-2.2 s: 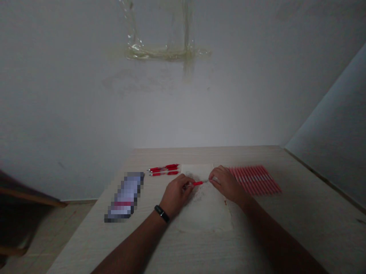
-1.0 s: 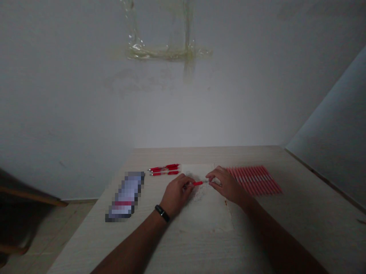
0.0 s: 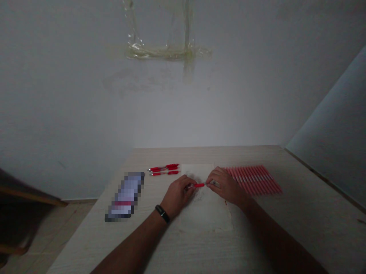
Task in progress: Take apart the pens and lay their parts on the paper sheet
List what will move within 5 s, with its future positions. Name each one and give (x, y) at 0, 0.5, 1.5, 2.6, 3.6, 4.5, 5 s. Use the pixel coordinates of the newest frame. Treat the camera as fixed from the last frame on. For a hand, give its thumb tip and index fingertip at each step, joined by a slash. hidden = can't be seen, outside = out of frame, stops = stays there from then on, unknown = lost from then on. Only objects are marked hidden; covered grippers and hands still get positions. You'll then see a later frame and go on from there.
right hand: (207, 186)/(208, 186) (216, 182)/(215, 183) (208, 183)/(207, 183) (207, 185)/(208, 183) (207, 184)/(209, 188) (205, 182)/(209, 191) (208, 178)/(211, 187)

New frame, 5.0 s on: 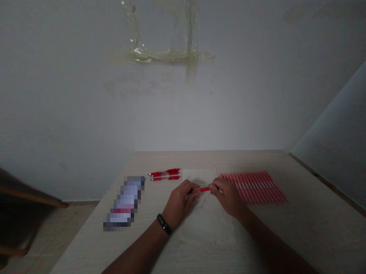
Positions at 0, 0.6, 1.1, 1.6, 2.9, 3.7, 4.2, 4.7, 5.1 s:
red retractable pen: (202, 190) (192, 184) (194, 188) (193, 188) (210, 188) (210, 185) (218, 181) (212, 178) (198, 186)
left hand: (199, 193)/(200, 193) (194, 186)/(194, 185) (196, 190)/(196, 188) (197, 189)/(197, 188) (203, 197)/(200, 196) (194, 211)/(195, 188) unknown
right hand: (210, 185)/(213, 194) (210, 192)/(204, 188) (208, 194)/(207, 192) (209, 192)/(207, 191) (214, 184)/(210, 185) (209, 185)/(207, 184) (216, 180)/(216, 184) (215, 180)/(219, 178) (207, 192)/(208, 187)

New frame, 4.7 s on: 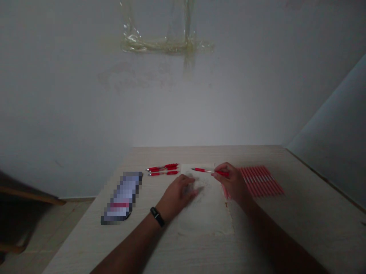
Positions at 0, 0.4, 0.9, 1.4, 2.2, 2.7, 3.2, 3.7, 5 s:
red retractable pen: (210, 172) (197, 180) (190, 178) (190, 178) (194, 178) (205, 194) (189, 180) (208, 163) (225, 160)
left hand: (198, 192)/(199, 182) (194, 181)/(197, 182) (189, 178)/(192, 180) (189, 177)/(192, 178) (191, 178)/(194, 178) (208, 205)/(206, 199) (196, 184)/(194, 188) (198, 188)/(197, 182) (199, 192)/(198, 187)
right hand: (214, 174)/(217, 172) (205, 186)/(206, 181) (209, 184)/(208, 183) (209, 184)/(206, 183) (209, 182)/(206, 180) (211, 179)/(209, 169) (202, 190)/(201, 188) (216, 175)/(215, 173) (231, 163)/(232, 166)

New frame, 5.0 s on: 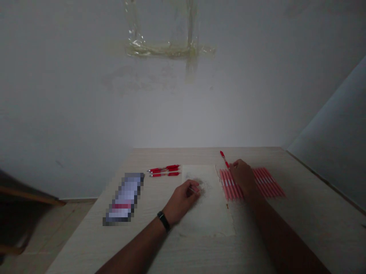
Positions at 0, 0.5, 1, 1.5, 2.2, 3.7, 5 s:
red retractable pen: (165, 174) (165, 174) (165, 175) (168, 180) (192, 186) (200, 191) (200, 189)
left hand: (200, 194)/(199, 188) (196, 192)/(196, 187) (178, 186)/(178, 174) (172, 181)/(175, 183) (191, 184)/(188, 184) (197, 192)/(198, 198) (196, 191)/(197, 193)
right hand: (232, 165)/(233, 167) (227, 169)/(223, 170) (210, 186)/(208, 187) (210, 187)/(208, 188) (206, 190)/(205, 191) (204, 190)/(208, 194) (208, 187)/(209, 190)

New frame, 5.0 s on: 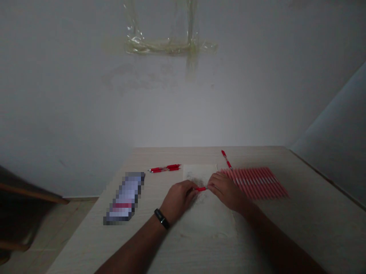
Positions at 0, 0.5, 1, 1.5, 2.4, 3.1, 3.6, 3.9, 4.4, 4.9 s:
right hand: (209, 187)/(210, 190) (208, 189)/(209, 189) (210, 187)/(211, 187) (225, 184)/(219, 185) (209, 191)/(209, 191) (216, 185)/(216, 186) (215, 186)/(216, 186) (214, 186)/(214, 186) (205, 194)/(206, 194) (206, 192)/(207, 195)

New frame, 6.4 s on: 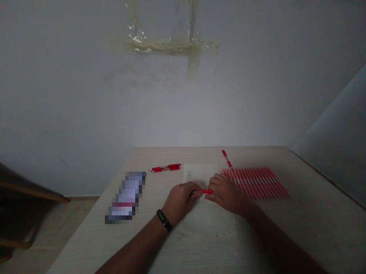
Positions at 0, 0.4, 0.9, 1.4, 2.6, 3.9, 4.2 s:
right hand: (204, 197)/(209, 196) (207, 190)/(212, 194) (209, 187)/(210, 190) (208, 190)/(208, 188) (209, 187)/(211, 192) (211, 188)/(210, 188) (211, 192)/(209, 190)

